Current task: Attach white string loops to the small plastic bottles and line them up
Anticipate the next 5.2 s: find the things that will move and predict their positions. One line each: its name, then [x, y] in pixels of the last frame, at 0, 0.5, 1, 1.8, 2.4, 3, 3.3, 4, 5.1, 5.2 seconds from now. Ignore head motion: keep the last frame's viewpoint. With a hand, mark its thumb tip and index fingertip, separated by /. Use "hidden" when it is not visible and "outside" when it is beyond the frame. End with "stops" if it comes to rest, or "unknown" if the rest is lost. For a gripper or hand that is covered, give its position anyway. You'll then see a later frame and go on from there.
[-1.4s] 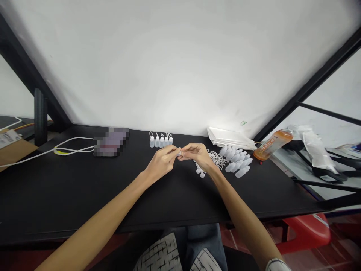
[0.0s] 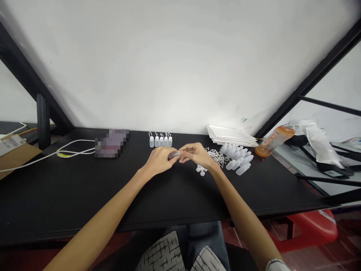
white string loop: [181, 149] [181, 147] [177, 162] hidden hidden hidden hidden hidden hidden hidden
small white bottle cap: hidden hidden [189, 152] [185, 151] [181, 151] [183, 151] [184, 151] [182, 151] [179, 153] [180, 153]
left hand: [177, 156]/[177, 157] [176, 150]/[176, 156] [181, 151]/[169, 157] [184, 157]/[173, 162] [177, 155]/[178, 160] [180, 158]/[181, 156] [182, 159]/[182, 154] [182, 148]/[182, 156] [178, 146]/[177, 159] [179, 147]/[177, 159]
right hand: [178, 153]/[177, 154] [195, 148]/[196, 150] [191, 148]/[191, 150] [185, 157]/[185, 158] [180, 154]/[178, 150] [181, 152]/[181, 151] [183, 154]/[182, 151] [184, 150]/[182, 151] [182, 151]/[179, 153] [181, 150]/[181, 156]

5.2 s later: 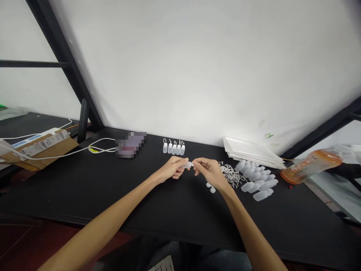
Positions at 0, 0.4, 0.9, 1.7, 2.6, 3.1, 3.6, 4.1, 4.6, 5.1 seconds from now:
left hand: [191, 158]/[188, 169] [194, 162]/[187, 171] [193, 168]/[195, 167] [190, 165]/[193, 163] [191, 167]/[193, 164] [192, 166]/[193, 164] [193, 164]/[192, 163] [194, 165]/[193, 166] [191, 162]/[192, 164] [192, 167]/[191, 169]
right hand: [193, 162]/[192, 167] [194, 160]/[198, 173] [195, 158]/[201, 175] [194, 159]/[195, 170] [197, 158]/[199, 173] [195, 159]/[201, 171] [194, 160]/[200, 172] [196, 160]/[198, 171] [195, 160]/[194, 166] [194, 162]/[199, 172]

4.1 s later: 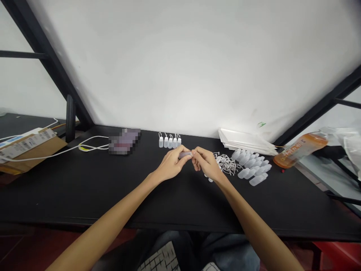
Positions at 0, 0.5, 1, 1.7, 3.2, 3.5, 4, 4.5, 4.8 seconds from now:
small translucent plastic bottle: [186, 154] [185, 154] [186, 157] [179, 150] [181, 155] [180, 155] [182, 157] [183, 159] [181, 153]
white string loop: hidden hidden hidden [184, 152] [189, 156] [191, 157] [190, 159] [190, 158] [190, 153]
small white bottle cap: [191, 154] [190, 154] [190, 157] [180, 142] hidden hidden [186, 156] [187, 158] [186, 150]
left hand: [191, 156]/[190, 157] [188, 154]/[189, 155] [189, 158]/[188, 160] [181, 143]/[182, 148] [188, 153]/[189, 160] [189, 154]/[190, 160] [187, 157]/[187, 161] [188, 158]/[187, 165] [187, 151]/[191, 153]
right hand: [192, 151]/[195, 162] [192, 151]/[191, 157] [191, 153]/[196, 162] [188, 156]/[187, 155] [193, 152]/[190, 150] [193, 152]/[191, 150] [192, 155]/[190, 151] [190, 157]/[188, 153] [194, 152]/[192, 149]

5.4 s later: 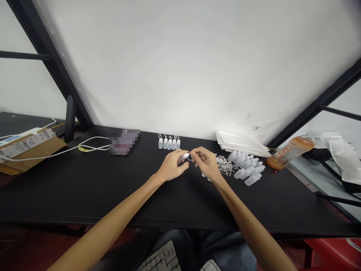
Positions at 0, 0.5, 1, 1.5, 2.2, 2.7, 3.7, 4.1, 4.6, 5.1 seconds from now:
small translucent plastic bottle: [183, 157] [189, 149] [183, 146] stops
white string loop: [191, 157] [196, 145] [186, 139] [184, 138] [187, 141] stops
small white bottle cap: [187, 155] [193, 146] [184, 142] stops
small translucent plastic bottle: [232, 157] [232, 157] [232, 157] [232, 157] [232, 157] [232, 157] [182, 156] stops
left hand: [187, 162]/[191, 156] [178, 154]/[178, 152] [170, 153]/[170, 154] [173, 156]/[173, 157] [175, 157]/[175, 160] [191, 168]/[191, 168] [188, 157]/[189, 156] [184, 157]/[182, 161] [183, 159]/[181, 163] [184, 159]/[186, 159]
right hand: [191, 153]/[190, 156] [198, 143]/[196, 145] [188, 139]/[185, 140] [185, 138]/[184, 140] [236, 145]/[232, 144] [234, 153]/[235, 153] [185, 154]/[186, 154] [210, 144]/[209, 147] [218, 155]/[214, 154] [209, 144]/[210, 145]

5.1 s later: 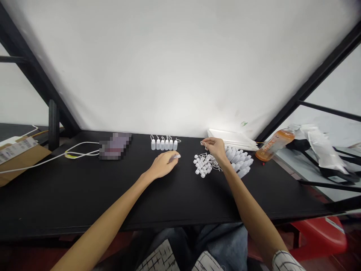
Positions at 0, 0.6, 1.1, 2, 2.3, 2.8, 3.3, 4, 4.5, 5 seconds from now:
white string loop: [204, 145] [189, 155] [185, 155] [183, 155] stops
right hand: [201, 142]/[202, 143] [183, 153]/[183, 153] [182, 155]/[180, 155] [179, 158]/[178, 157] [179, 159]/[177, 154] [181, 159]/[177, 157] [179, 159]/[176, 154] [179, 156]/[178, 153] [180, 156]/[178, 153] [182, 154]/[181, 153]

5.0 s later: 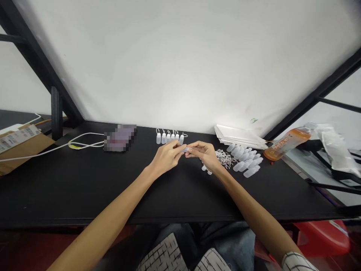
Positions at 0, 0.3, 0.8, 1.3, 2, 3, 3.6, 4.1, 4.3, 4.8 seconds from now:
white string loop: [189, 151] [189, 151] [191, 152] [192, 157] [190, 153] [193, 157] [195, 160] [191, 151] stops

